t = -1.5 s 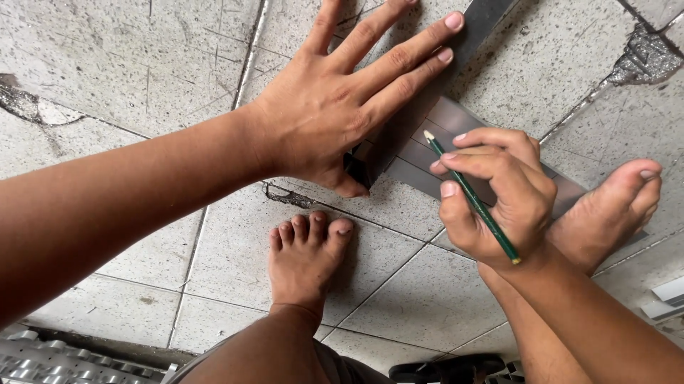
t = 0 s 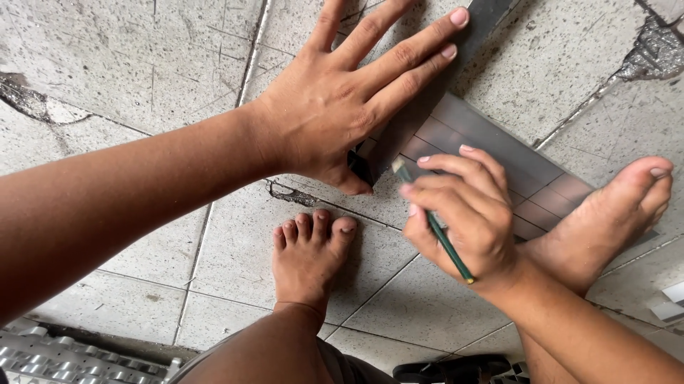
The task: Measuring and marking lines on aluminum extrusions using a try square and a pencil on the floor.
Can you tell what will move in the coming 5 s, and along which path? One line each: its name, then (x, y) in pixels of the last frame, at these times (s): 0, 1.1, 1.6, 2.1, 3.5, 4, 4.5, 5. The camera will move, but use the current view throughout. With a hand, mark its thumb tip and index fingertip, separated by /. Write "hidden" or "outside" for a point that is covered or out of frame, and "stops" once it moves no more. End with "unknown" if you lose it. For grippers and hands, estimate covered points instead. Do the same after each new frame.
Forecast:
metal try square: (438, 73) (435, 76) (435, 74) (398, 62) (543, 20) stops
green pencil: (434, 223) (468, 185) (416, 240) (665, 362) (554, 304) stops
bunch of aluminum extrusions: (507, 181) (507, 181) (507, 181) (507, 181) (560, 202) outside outside outside
left hand: (364, 192)/(456, 49) (354, 194)/(453, 50) (354, 196)/(451, 47) (331, 178)/(395, 31) (459, 163)/(450, 106) (543, 69)/(514, 39) (306, 196)/(323, 157) (312, 194)/(324, 159)
right hand: (413, 205)/(405, 195) (449, 164)/(446, 153) (396, 224)/(387, 214) (623, 331)/(614, 301) (639, 298)/(651, 266) outside outside outside

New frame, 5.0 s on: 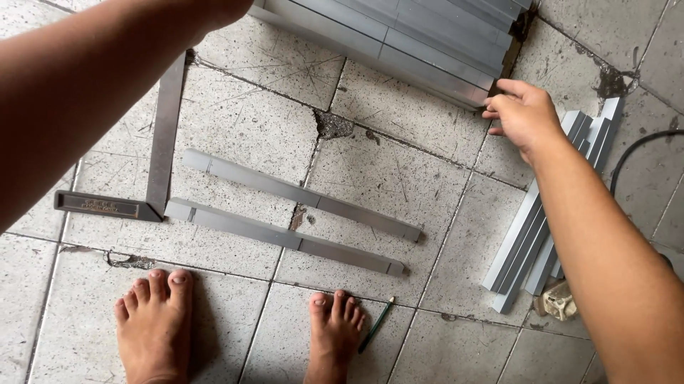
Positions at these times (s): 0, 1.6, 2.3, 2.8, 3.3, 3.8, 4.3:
bunch of aluminum extrusions: (533, 219) (534, 181) (534, 190) (552, 188) (561, 173) (612, 171) (626, 192)
left hand: (171, 316)/(172, 280) (312, 279)/(334, 274) (324, 291)/(333, 296) (176, 316)/(178, 274) (179, 335)/(175, 302) (193, 312)/(193, 284) (191, 316)/(195, 281)
right hand: (493, 108)/(500, 84) (522, 223)/(537, 216) (518, 233)/(538, 209) (536, 236)/(563, 223) (386, 250)/(396, 251) (588, 173)/(651, 165) (569, 192)/(639, 187)

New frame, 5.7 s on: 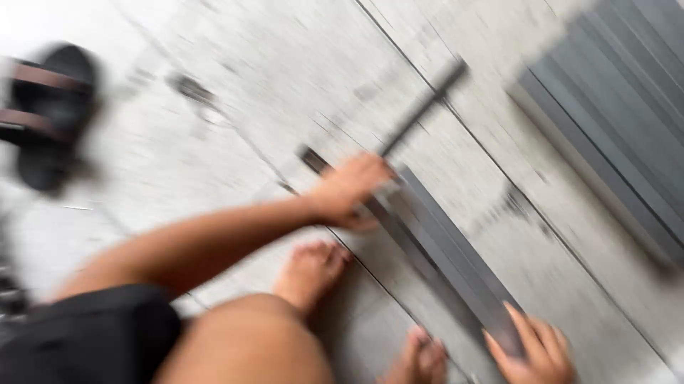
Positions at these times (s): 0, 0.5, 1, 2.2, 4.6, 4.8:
single marked aluminum extrusion: (433, 272) hidden hidden (446, 282) hidden hidden
bunch of aluminum extrusions: (460, 256) (449, 258) (439, 260) (462, 270) hidden (436, 223)
left hand: (367, 203)/(391, 173) (389, 233)/(414, 213) (382, 226)/(414, 202) (408, 199)/(416, 161) unknown

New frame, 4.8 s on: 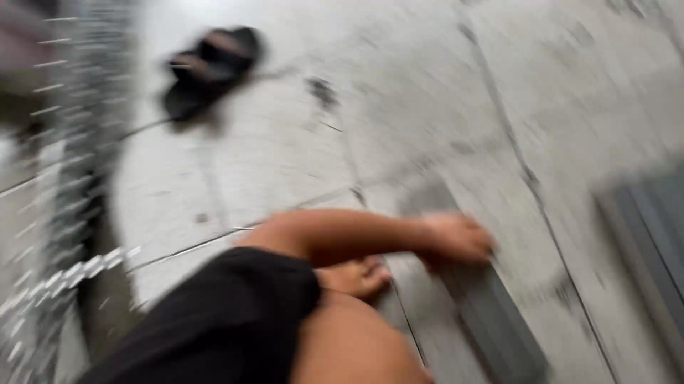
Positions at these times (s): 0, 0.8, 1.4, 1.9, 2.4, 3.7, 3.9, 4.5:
metal try square: hidden (563, 362) (549, 373) (530, 361) (522, 349) (512, 343) (514, 348) (507, 352)
single marked aluminum extrusion: hidden (459, 291) (463, 304) (464, 307) (469, 312) stops
single marked aluminum extrusion: hidden (503, 284) (518, 303) (523, 310) (532, 320) stops
bunch of aluminum extrusions: (476, 283) (478, 286) (486, 302) (490, 305) (496, 311) stops
left hand: (437, 271)/(475, 264) (437, 278)/(486, 267) (441, 289)/(496, 289) (440, 290)/(482, 320) (446, 291)/(484, 327) (442, 289)/(498, 320) (441, 287)/(497, 321) (450, 292)/(495, 324)

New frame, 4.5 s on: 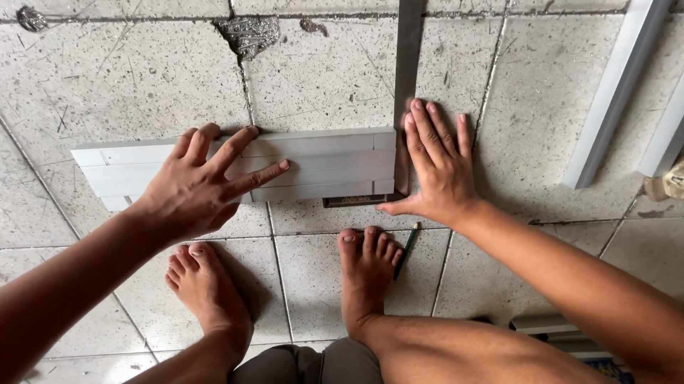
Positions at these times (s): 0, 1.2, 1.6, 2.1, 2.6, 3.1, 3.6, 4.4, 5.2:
metal try square: (405, 98) (403, 84) (398, 84) (402, 91) (413, 84) (416, 114) (438, 109) (391, 136) (393, 147)
green pencil: (406, 251) (406, 251) (406, 251) (406, 251) (406, 251) (406, 251) (406, 251) (406, 251) (488, 257)
single marked aluminum extrusion: (252, 195) (253, 205) (244, 231) (263, 220) (271, 202) (399, 270) stops
single marked aluminum extrusion: (254, 146) (252, 149) (247, 153) (273, 154) (283, 147) (293, 203) stops
bunch of aluminum extrusions: (254, 170) (251, 171) (250, 171) (275, 170) (272, 171) (287, 205) stops
left hand: (240, 193)/(287, 164) (235, 202)/(254, 132) (220, 182)/(244, 138) (232, 177)/(258, 137) (236, 191)/(263, 138) (237, 222)/(281, 119) (302, 226)/(315, 179) (365, 248)/(415, 151) (378, 252)/(410, 142)
right hand: (373, 211)/(409, 116) (370, 204)/(396, 114) (366, 202)/(393, 121) (369, 215)/(399, 124) (375, 205)/(411, 121) (411, 212)/(436, 145) (415, 208)/(471, 171) (395, 242)/(394, 237) (475, 248)/(476, 237)

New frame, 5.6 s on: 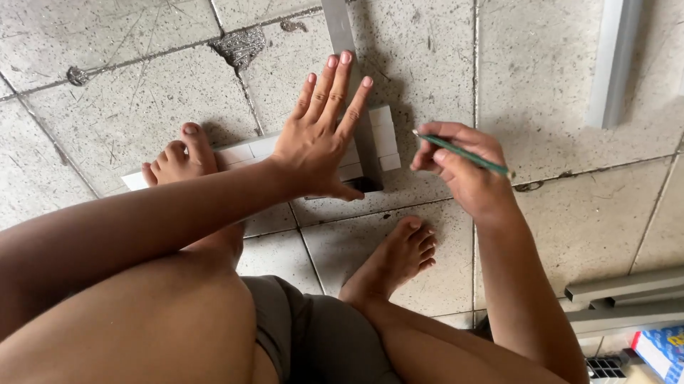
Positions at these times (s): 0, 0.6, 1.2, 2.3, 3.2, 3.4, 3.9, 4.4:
metal try square: (353, 91) (352, 89) (349, 95) (344, 98) (334, 94) (327, 95) (276, 110) (269, 114)
green pencil: (463, 154) (450, 136) (429, 141) (424, 138) (485, 209) (491, 203) (492, 163) (435, 125)
left hand: (364, 197)/(366, 79) (365, 194)/(363, 76) (361, 193)/(360, 76) (359, 193)/(355, 77) (345, 194)/(346, 81) (339, 197)/(339, 86) (304, 207)/(284, 97) (290, 211)/(264, 104)
right hand: (438, 152)/(423, 131) (409, 133)/(411, 120) (393, 136)/(388, 124) (385, 136)/(379, 124) (442, 201)/(443, 195) (450, 199)/(449, 193) (434, 175)/(431, 170) (358, 163)/(355, 157)

